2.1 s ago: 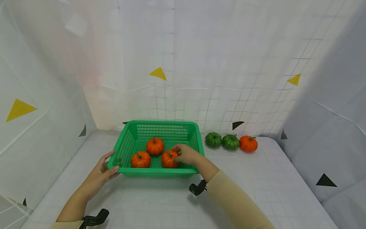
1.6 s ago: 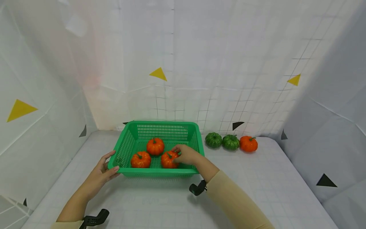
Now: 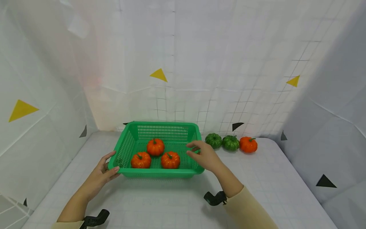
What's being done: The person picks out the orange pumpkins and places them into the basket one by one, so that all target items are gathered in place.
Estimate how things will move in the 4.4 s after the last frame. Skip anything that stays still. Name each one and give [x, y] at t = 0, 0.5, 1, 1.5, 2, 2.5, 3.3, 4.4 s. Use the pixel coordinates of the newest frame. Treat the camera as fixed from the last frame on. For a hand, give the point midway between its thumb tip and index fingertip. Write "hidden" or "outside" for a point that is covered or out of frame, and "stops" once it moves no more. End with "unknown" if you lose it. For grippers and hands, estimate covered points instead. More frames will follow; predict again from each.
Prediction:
right hand: [190, 150] [204, 149] [222, 150] [241, 148] [252, 146] [259, 145] stops

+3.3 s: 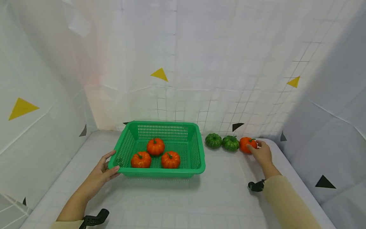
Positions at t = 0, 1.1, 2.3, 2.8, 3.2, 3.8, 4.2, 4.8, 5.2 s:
orange pumpkin: [248, 145] [250, 145] [249, 144] [244, 143] [240, 141] [227, 137] [217, 135] [204, 135] [192, 135]
right hand: [257, 143] [258, 143] [256, 142] [252, 141] [248, 139] [234, 135] [225, 133] [211, 132] [200, 133]

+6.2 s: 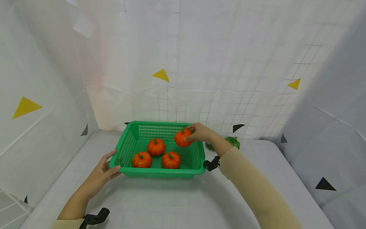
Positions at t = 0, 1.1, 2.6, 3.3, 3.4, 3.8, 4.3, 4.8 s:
orange pumpkin: [184, 138] [177, 144] stops
right hand: [188, 135] [182, 140] [181, 140] [186, 137] [187, 138] [190, 142] [198, 147] [204, 148]

